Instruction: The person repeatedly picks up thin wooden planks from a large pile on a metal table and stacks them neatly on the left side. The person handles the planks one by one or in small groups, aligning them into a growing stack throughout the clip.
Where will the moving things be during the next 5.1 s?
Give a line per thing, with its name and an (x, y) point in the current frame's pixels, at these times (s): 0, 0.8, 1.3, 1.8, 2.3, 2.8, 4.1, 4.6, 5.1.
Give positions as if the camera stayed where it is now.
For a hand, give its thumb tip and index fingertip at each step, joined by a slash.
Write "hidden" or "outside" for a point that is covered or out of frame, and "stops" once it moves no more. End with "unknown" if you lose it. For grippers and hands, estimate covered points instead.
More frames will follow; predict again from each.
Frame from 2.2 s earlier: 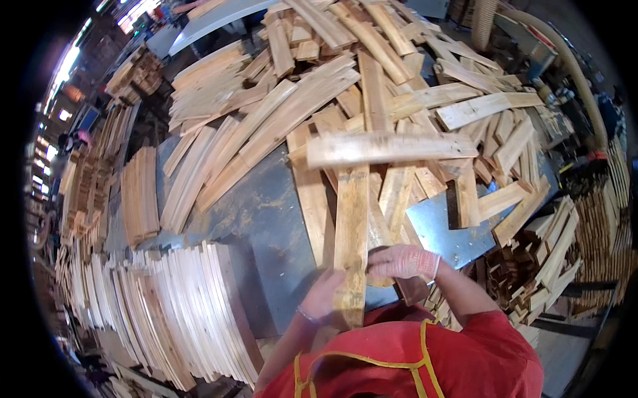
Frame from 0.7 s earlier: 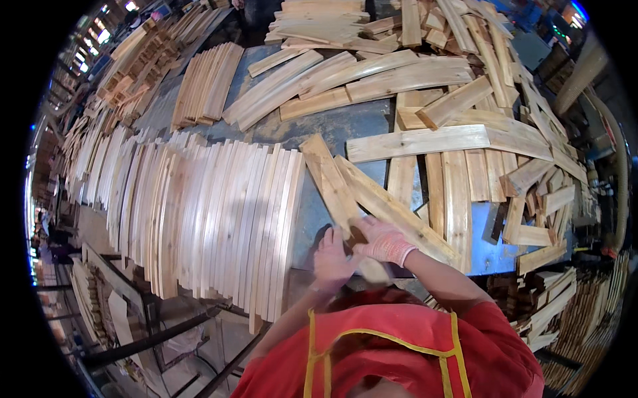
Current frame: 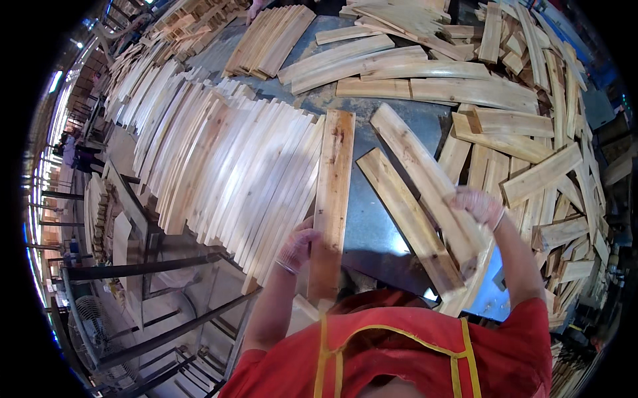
wooden plank with dark knots: (332, 204) (310, 205) hidden hidden hidden hidden hidden hidden hidden
wide pale wooden plank: (427, 184) (342, 191) (468, 234) (538, 379) hidden hidden hidden hidden hidden
yellowish wooden plank: (409, 219) (409, 219) (409, 219) (362, 175) (375, 193) (352, 175) hidden hidden hidden
wide pale wooden plank: hidden hidden hidden (523, 240) (523, 240) (478, 241) hidden hidden hidden
bundle of wooden planks: hidden hidden hidden hidden hidden hidden (345, 197) (434, 54) (331, 211)
left hand: (319, 235)/(331, 216) (334, 266)/(325, 230) (369, 242)/(370, 232) (442, 206)/(429, 198) (430, 218)/(420, 203) (331, 226)/(329, 208) (336, 194)/(314, 190) (349, 140)/(297, 73) (290, 228)/(293, 216)
right hand: (449, 202)/(445, 201) (340, 225)/(337, 208) (439, 262)/(450, 237) (507, 387)/(506, 388) (522, 309)/(533, 301) (475, 251)/(481, 240) (369, 185)/(378, 184) (457, 142)/(482, 115) (365, 250)/(366, 229)

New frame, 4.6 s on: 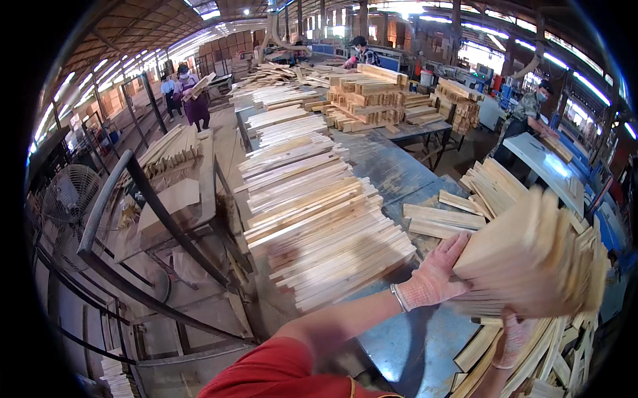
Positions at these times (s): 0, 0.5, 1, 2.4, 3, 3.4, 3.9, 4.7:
bundle of wooden planks: (523, 259) (388, 328) (379, 313) stops
whitish wooden plank: hidden hidden hidden (317, 234) (304, 179) (307, 192) (313, 173) (303, 175)
left hand: (464, 288)/(460, 235) (345, 322)/(352, 316) (289, 330)/(291, 329) (318, 270)/(329, 259) (282, 188)/(288, 177) (295, 200)/(290, 198) (294, 182)/(295, 179) (291, 197)/(296, 173)
right hand: (506, 312)/(526, 299) (392, 367)/(401, 353) (383, 338)/(399, 332) (339, 297)/(345, 260) (401, 374)/(422, 362) (376, 352)/(395, 343) (365, 356)/(376, 362) (378, 353)/(397, 350)

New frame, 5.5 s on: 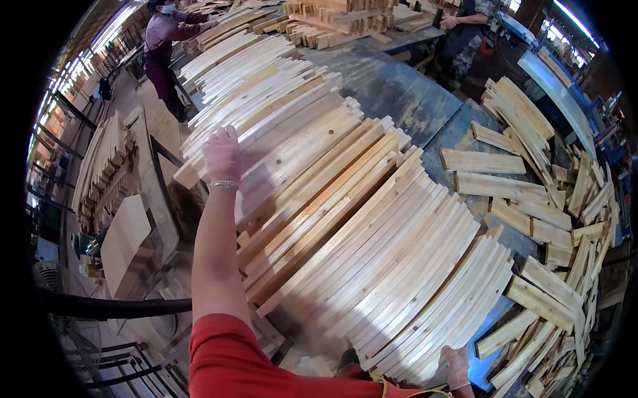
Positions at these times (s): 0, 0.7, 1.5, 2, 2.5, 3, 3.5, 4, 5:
bundle of wooden planks: (444, 308) (448, 311) (454, 316) (475, 293) (476, 180) (424, 94) stops
tan wooden plank: hidden hidden hidden hidden hidden hidden (533, 259) (471, 285) (367, 231)
light wooden plank: hidden hidden hidden hidden hidden hidden (565, 266) (549, 255) (468, 297)
left hand: (239, 143)/(237, 130) (304, 196)/(297, 162) (397, 363)/(389, 350) (460, 358)/(434, 321) (477, 211)/(458, 190) (373, 91)/(375, 89) (466, 218)/(474, 193) (478, 317)/(477, 311) (337, 304)/(338, 280)
right hand: (446, 352)/(459, 333) (438, 347)/(439, 359) (479, 331)/(475, 320) (485, 329)/(476, 318) (506, 208)/(496, 203) (445, 121)/(436, 117) (557, 270)/(572, 254) (541, 263)/(541, 251) (458, 321)/(472, 301)

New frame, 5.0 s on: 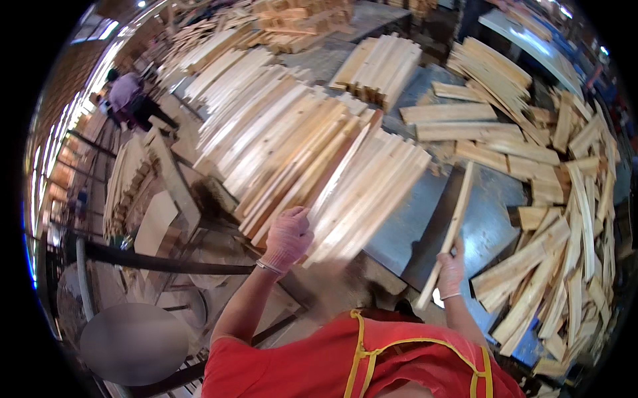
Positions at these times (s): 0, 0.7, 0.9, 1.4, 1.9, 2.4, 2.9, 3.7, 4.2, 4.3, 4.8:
light wooden plank: (447, 234) (402, 188) (378, 166) (272, 138) (296, 137) (257, 132) hidden hidden hidden hidden hidden
pale wooden plank: hidden hidden hidden hidden hidden hidden (529, 261) (465, 266) (365, 197) (322, 153) (266, 129)
light wooden plank: hidden hidden hidden hidden hidden hidden hidden (520, 275) (461, 276) (465, 269) (423, 252)
left hand: (310, 232)/(309, 214) (333, 199)/(321, 174) (240, 176)/(225, 172) (240, 177)/(240, 163) (239, 161)/(241, 140) (237, 156)/(233, 138) (286, 174)/(287, 160) (429, 297)/(431, 277) (326, 217)/(323, 217) (290, 187)/(288, 185) (231, 152)/(229, 146)
right hand: (439, 257)/(454, 239) (408, 181)/(392, 181) (378, 155)/(367, 161) (285, 122)/(291, 127) (288, 128)/(299, 124) (239, 146)/(245, 146) (492, 254)/(520, 258) (505, 295)/(517, 290) (460, 243)/(478, 224) (459, 259)/(485, 245) (422, 248)/(432, 238)

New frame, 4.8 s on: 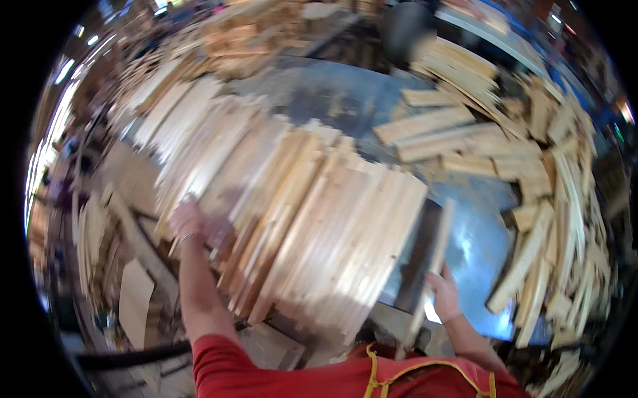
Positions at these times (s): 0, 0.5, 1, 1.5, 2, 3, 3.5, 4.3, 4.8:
pale wooden plank: hidden (529, 250) (466, 261) (442, 251) (444, 238) (401, 262) hidden hidden hidden
brownish wooden plank: hidden (591, 248) (577, 252) (542, 261) (491, 258) (466, 254) (451, 259) stops
light wooden plank: hidden hidden hidden hidden hidden (538, 279) (515, 247) hidden hidden
knotty tan wooden plank: hidden hidden hidden hidden hidden (575, 224) (575, 224) (545, 222) (534, 244)
left hand: (191, 213)/(187, 205) (334, 264)/(336, 232) (462, 305)/(460, 306) (437, 280)/(457, 278) (433, 279)/(444, 271) (463, 297)/(462, 273) (466, 319)/(463, 301) (456, 313)/(453, 296) (436, 302)/(426, 282)
right hand: (427, 277)/(432, 261) (484, 266)/(503, 253) (547, 273)/(559, 271) (527, 280)/(537, 267) (451, 327)/(434, 311) (536, 269)/(546, 248) (517, 246)/(517, 235) (562, 223)/(567, 195) (534, 271)/(521, 268)

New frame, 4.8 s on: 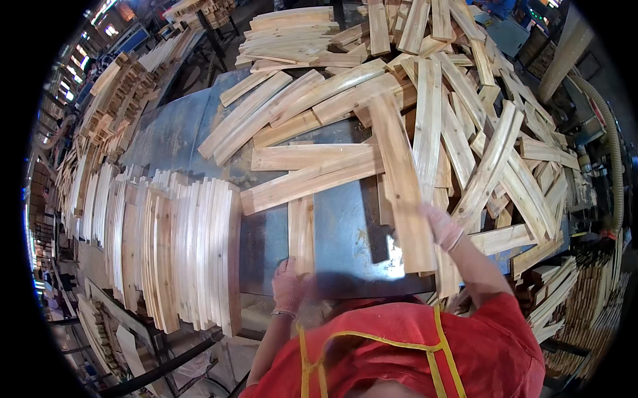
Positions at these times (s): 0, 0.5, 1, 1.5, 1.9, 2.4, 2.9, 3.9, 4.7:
knotty tan wooden plank: (402, 179) (372, 184) (440, 7) hidden hidden hidden hidden hidden hidden
long pale wooden plank: (311, 179) (311, 179) (311, 179) (281, 174) (272, 248) (239, 252) (238, 257) hidden hidden
pinkish wooden plank: (304, 157) (304, 157) (304, 157) (292, 152) (301, 220) (301, 220) (297, 208) (279, 246) hidden
tan wooden plank: hidden hidden hidden hidden (352, 141) (421, 123) (373, 160) (300, 213) (324, 225)
thick wooden plank: (488, 164) (488, 164) (488, 164) (488, 164) (488, 164) (488, 164) (488, 164) (360, 233) hidden
left hand: (309, 277)/(292, 260) (309, 295)/(296, 277) (311, 291)/(296, 275) (311, 283)/(298, 277) (275, 270)/(281, 262) (262, 284)/(242, 268) (316, 283)/(300, 257) (276, 279)/(283, 259) (322, 273)/(325, 266)
right hand: (406, 215)/(396, 214) (366, 245)/(359, 234) (419, 66)/(428, 52) (351, 188)/(336, 163) (299, 286)/(298, 274) (429, 146)/(435, 110) (406, 189)/(409, 160) (375, 291)/(392, 258) (458, 149)/(462, 117)

